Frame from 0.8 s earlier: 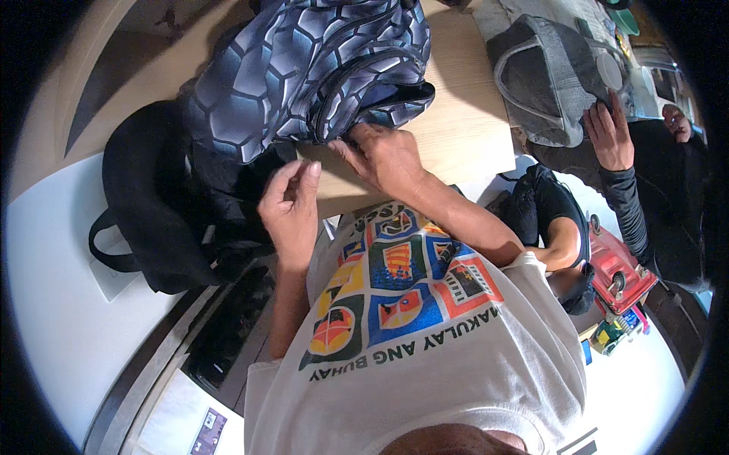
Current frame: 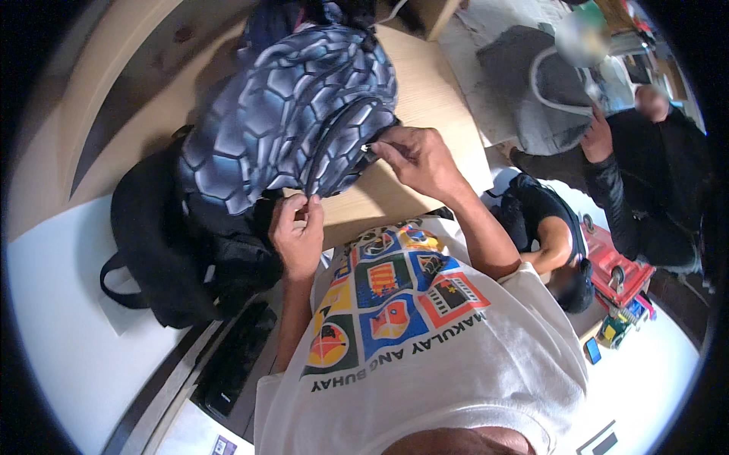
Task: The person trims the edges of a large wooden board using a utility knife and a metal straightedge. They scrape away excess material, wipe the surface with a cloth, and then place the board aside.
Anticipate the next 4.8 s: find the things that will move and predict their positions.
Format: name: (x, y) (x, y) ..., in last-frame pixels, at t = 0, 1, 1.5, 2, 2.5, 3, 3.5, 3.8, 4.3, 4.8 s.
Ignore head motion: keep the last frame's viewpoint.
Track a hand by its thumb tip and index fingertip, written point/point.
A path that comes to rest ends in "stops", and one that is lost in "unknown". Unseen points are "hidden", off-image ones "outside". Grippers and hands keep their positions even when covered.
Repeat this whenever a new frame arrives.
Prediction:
blue-gray hexagon-patterned backpack: (294, 119) (276, 129) (270, 125) (268, 129) (277, 138) (289, 147) (297, 138) (303, 142) (295, 129) (297, 143)
left hand: (313, 200)/(307, 201) (320, 186)/(306, 179) (340, 139)/(338, 126) (317, 160)/(316, 158) (304, 215)/(302, 214) (315, 215)/(310, 211) (339, 162)/(337, 128) (329, 149)/(335, 135) (333, 152)/(337, 132) (337, 149)/(335, 130)
right hand: (376, 152)/(379, 154) (366, 103)/(376, 105) (354, 142)/(353, 125) (382, 152)/(366, 138) (419, 187)/(404, 180) (432, 195)/(414, 186) (403, 217)/(379, 188) (419, 232)/(407, 215) (363, 182)/(369, 177) (387, 225)/(377, 216)

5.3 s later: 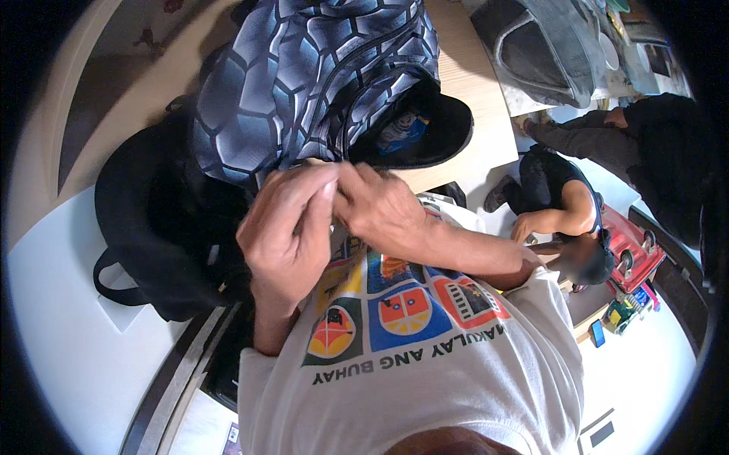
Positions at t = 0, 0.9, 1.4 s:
blue-gray hexagon-patterned backpack: (319, 85) (324, 66) (303, 80)
left hand: (325, 182)/(327, 167) (362, 177)/(340, 157) (343, 182)/(331, 181)
right hand: (343, 203)/(338, 190) (344, 186)/(334, 167) (433, 51)/(441, 47)

